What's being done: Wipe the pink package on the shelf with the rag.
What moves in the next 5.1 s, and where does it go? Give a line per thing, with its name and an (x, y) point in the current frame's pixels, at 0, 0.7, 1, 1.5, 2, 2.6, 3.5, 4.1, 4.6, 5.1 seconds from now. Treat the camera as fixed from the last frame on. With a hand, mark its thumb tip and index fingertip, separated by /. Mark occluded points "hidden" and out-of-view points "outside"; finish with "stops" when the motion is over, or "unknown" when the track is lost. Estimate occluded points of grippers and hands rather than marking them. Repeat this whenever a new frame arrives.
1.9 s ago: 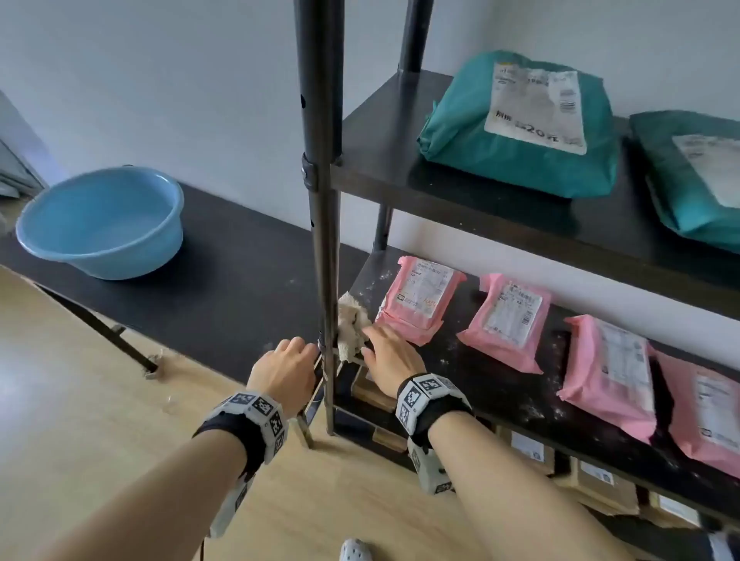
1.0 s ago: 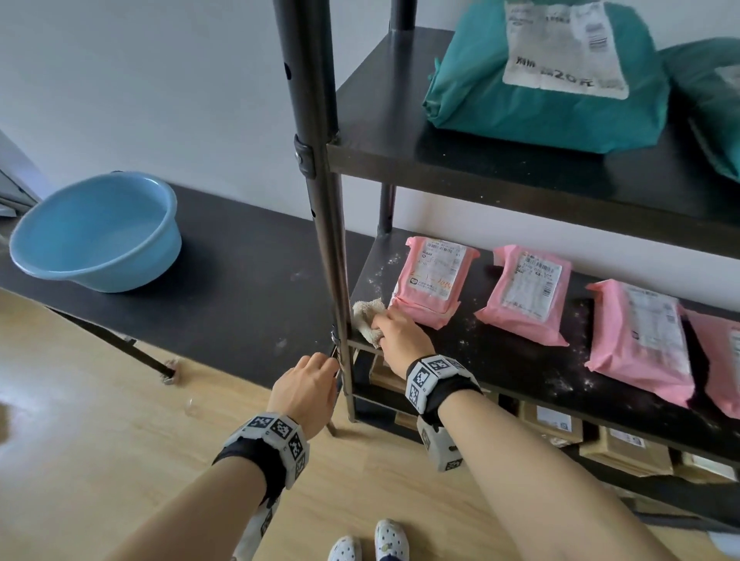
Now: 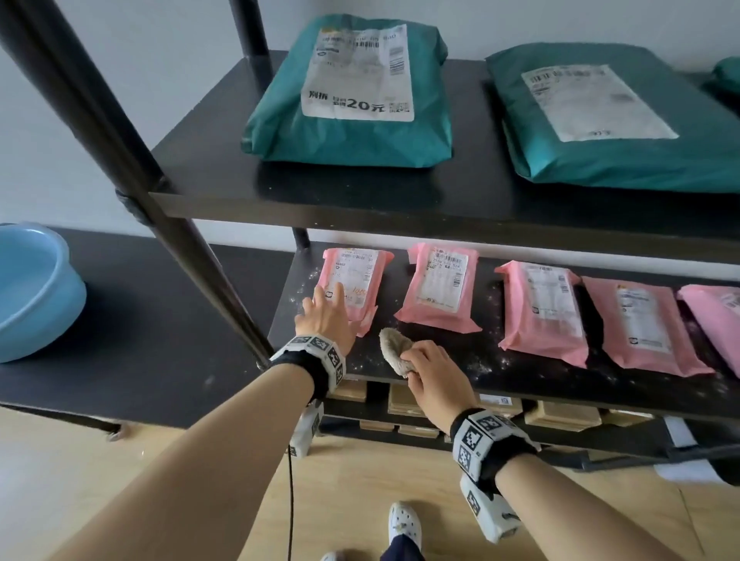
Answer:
beige rag: (394, 348) (401, 351) (393, 356) (371, 354) (378, 354) (381, 339) (351, 335) (348, 328) (348, 299) (347, 280)
pink package with white label: (351, 287) (343, 292) (325, 317) (307, 350) (297, 365) (305, 403) (325, 277) (310, 251) (303, 249) (297, 247)
left hand: (359, 318)/(340, 286) (359, 328)/(329, 277) (338, 356)/(307, 304) (329, 401)/(288, 355) (323, 411)/(278, 373) (319, 471)/(277, 412) (337, 314)/(290, 273) (322, 284)/(280, 245) (313, 279)/(269, 246) (318, 271)/(267, 245)
right hand: (409, 371)/(402, 358) (411, 376)/(412, 363) (396, 378)/(397, 361) (363, 384)/(350, 348) (362, 391)/(353, 357) (376, 374)/(378, 334) (335, 377)/(325, 344) (343, 371)/(327, 341) (338, 338)/(324, 308) (340, 312)/(331, 285)

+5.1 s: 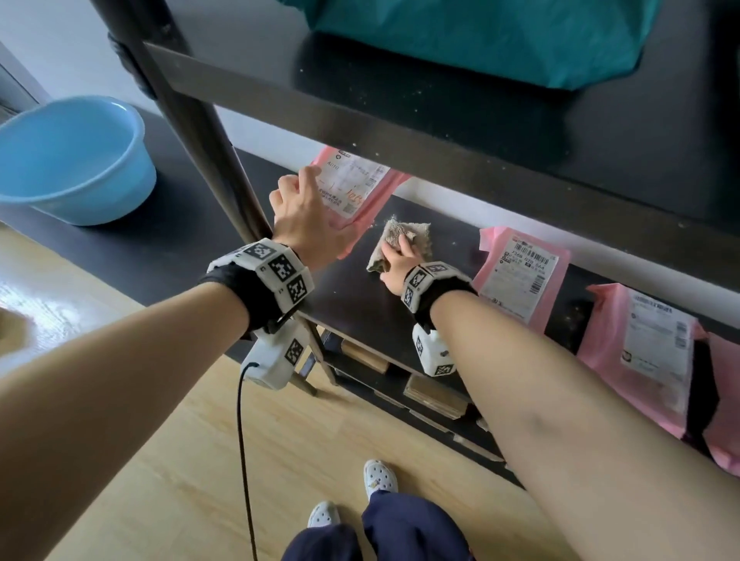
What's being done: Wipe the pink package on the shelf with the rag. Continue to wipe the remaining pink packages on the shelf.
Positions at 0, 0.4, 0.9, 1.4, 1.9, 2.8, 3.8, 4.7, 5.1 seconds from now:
beige rag: (400, 243) (367, 233) (345, 262) (401, 251) (443, 264) (376, 290) (452, 361) (440, 362) (513, 387)
pink package with white label: (351, 187) (339, 179) (356, 186) (353, 185) (363, 197) (360, 228) (371, 243) (369, 249) (369, 249)
pink package with white label: (520, 279) (520, 279) (520, 279) (520, 279) (520, 279) (520, 279) (520, 279) (520, 279) (531, 292)
left hand: (365, 222)/(317, 175) (353, 213)/(306, 171) (355, 225)/(315, 170) (352, 226)/(313, 175) (359, 236)/(322, 186) (362, 262)/(325, 222) (385, 283)/(341, 245) (406, 310)/(409, 270) (524, 308)/(514, 257)
right hand: (381, 276)/(381, 243) (352, 264)/(342, 239) (323, 285)/(317, 260) (365, 280)/(377, 248) (408, 289)/(434, 261) (332, 337)/(342, 288) (420, 383)/(435, 351) (447, 379)/(440, 372) (525, 405)/(515, 378)

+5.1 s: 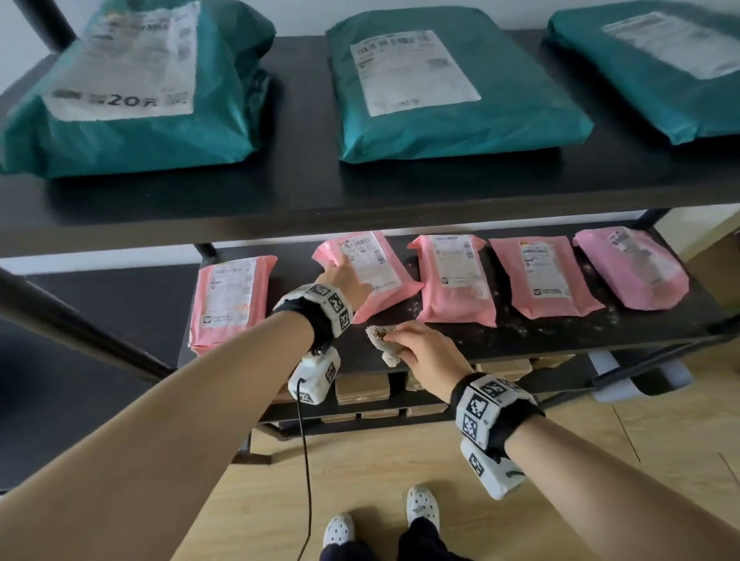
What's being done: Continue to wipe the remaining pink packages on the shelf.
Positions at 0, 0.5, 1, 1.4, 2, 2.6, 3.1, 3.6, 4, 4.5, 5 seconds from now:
beige rag: (384, 344) (411, 341) (411, 345) (393, 335) (389, 297) (388, 280) (392, 301) (390, 293) (369, 331) (406, 343) hidden
pink package with white label: (370, 271) (375, 270) (355, 267) (305, 274) (272, 274) (260, 277) (303, 276) (310, 288) (302, 278) (327, 288) (327, 288)
left hand: (367, 284)/(345, 252) (411, 275)/(345, 244) (382, 290)/(331, 242) (333, 296)/(283, 245) (292, 292)/(241, 250) (277, 282)/(229, 254) (323, 288)/(276, 252) (332, 307)/(289, 263) (327, 300)/(293, 265) (383, 303)/(370, 279) (490, 290)/(440, 247)
right hand: (396, 350)/(383, 336) (428, 348)/(409, 338) (427, 352)/(409, 344) (406, 354)/(393, 336) (380, 328)/(377, 293) (379, 307)/(374, 277) (404, 335)/(380, 299) (392, 326)/(373, 290) (390, 366)/(350, 333) (427, 378)/(389, 344) (457, 381)/(441, 369)

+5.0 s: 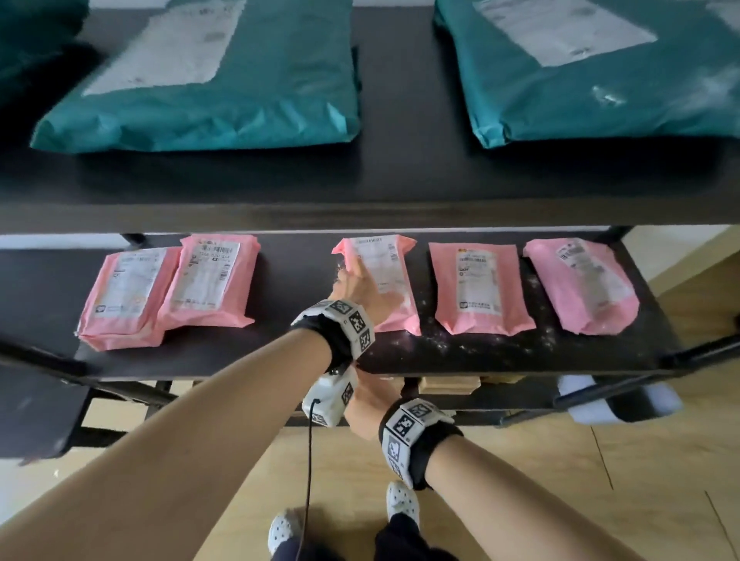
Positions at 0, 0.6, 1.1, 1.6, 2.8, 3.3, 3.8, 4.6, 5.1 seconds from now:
beige rag: hidden hidden (344, 347) (380, 322) (384, 260) (355, 253) (296, 343) (407, 310) (362, 348)
pink package with white label: (380, 279) (381, 275) (377, 268) (325, 257) (240, 255) (243, 256) (292, 255) (292, 272) (300, 279)
left hand: (399, 300)/(354, 250) (406, 315)/(371, 256) (374, 309)/(359, 238) (324, 290)/(302, 236) (253, 261)/(227, 267) (264, 276)/(222, 231) (308, 275)/(279, 218) (308, 308)/(289, 270) (321, 316)/(301, 283)
right hand: (349, 397)/(340, 382) (346, 400)/(331, 370) (320, 384)/(312, 357) (379, 338)/(374, 310) (377, 282)/(384, 250) (352, 269)/(349, 250) (304, 367)/(279, 335) (410, 344)/(404, 299) (378, 387)/(350, 335)

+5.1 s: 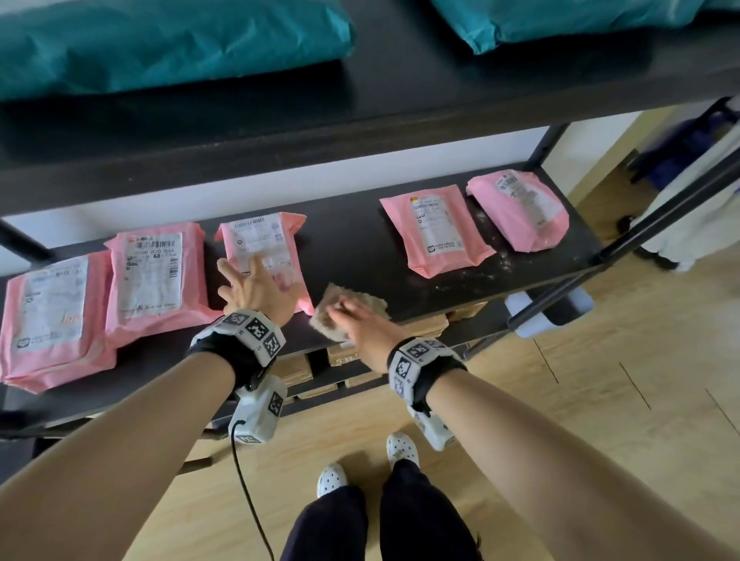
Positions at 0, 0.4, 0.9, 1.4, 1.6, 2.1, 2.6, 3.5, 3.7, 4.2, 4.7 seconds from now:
beige rag: (346, 311) (412, 306) (446, 299) (464, 293) (464, 293) (467, 257) (437, 228) (349, 233) (414, 199) (373, 226) (366, 277)
flat pink package with white label: (436, 229) (436, 229) (436, 229) (438, 226) (437, 220) (389, 205) (356, 206) (364, 164) (363, 171) (390, 184) (403, 198)
left hand: (297, 289)/(265, 261) (350, 260)/(325, 233) (420, 241)/(394, 233) (423, 236)/(413, 244) (413, 227)/(419, 230) (358, 204)/(357, 208) (323, 194)/(331, 199) (322, 165)/(336, 167) (326, 165)/(336, 163) (354, 172)/(365, 166) (372, 186)/(381, 188)
right hand: (370, 343)/(330, 301) (432, 334)/(397, 296) (475, 310)/(427, 295) (490, 306)/(446, 294) (492, 303)/(447, 292) (481, 273)/(459, 259) (443, 253)/(425, 228) (352, 253)/(334, 232) (408, 209)/(404, 198) (375, 233)/(370, 220) (387, 303)/(349, 282)

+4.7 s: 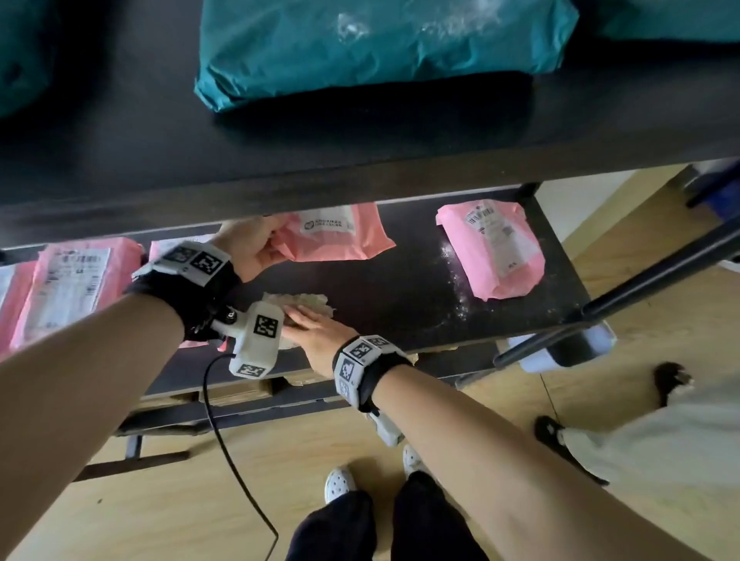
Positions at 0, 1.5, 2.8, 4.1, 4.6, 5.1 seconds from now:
beige rag: (297, 310) (444, 316) (477, 318) (522, 229) (492, 217) (460, 231)
flat pink package with white label: (331, 231) (402, 258) stops
rounded pink package with label: (491, 248) (491, 248) (480, 225) (395, 227) (403, 224) (434, 226)
left hand: (293, 217)/(298, 221) (428, 247)/(417, 249) (486, 250)/(475, 254) (390, 236)/(388, 237) (403, 235)/(401, 238) (442, 244)/(422, 247)
right hand: (315, 342)/(278, 314) (476, 344)/(433, 315) (478, 341)/(463, 309) (514, 252)/(514, 217) (485, 238)/(481, 209) (457, 253)/(443, 230)

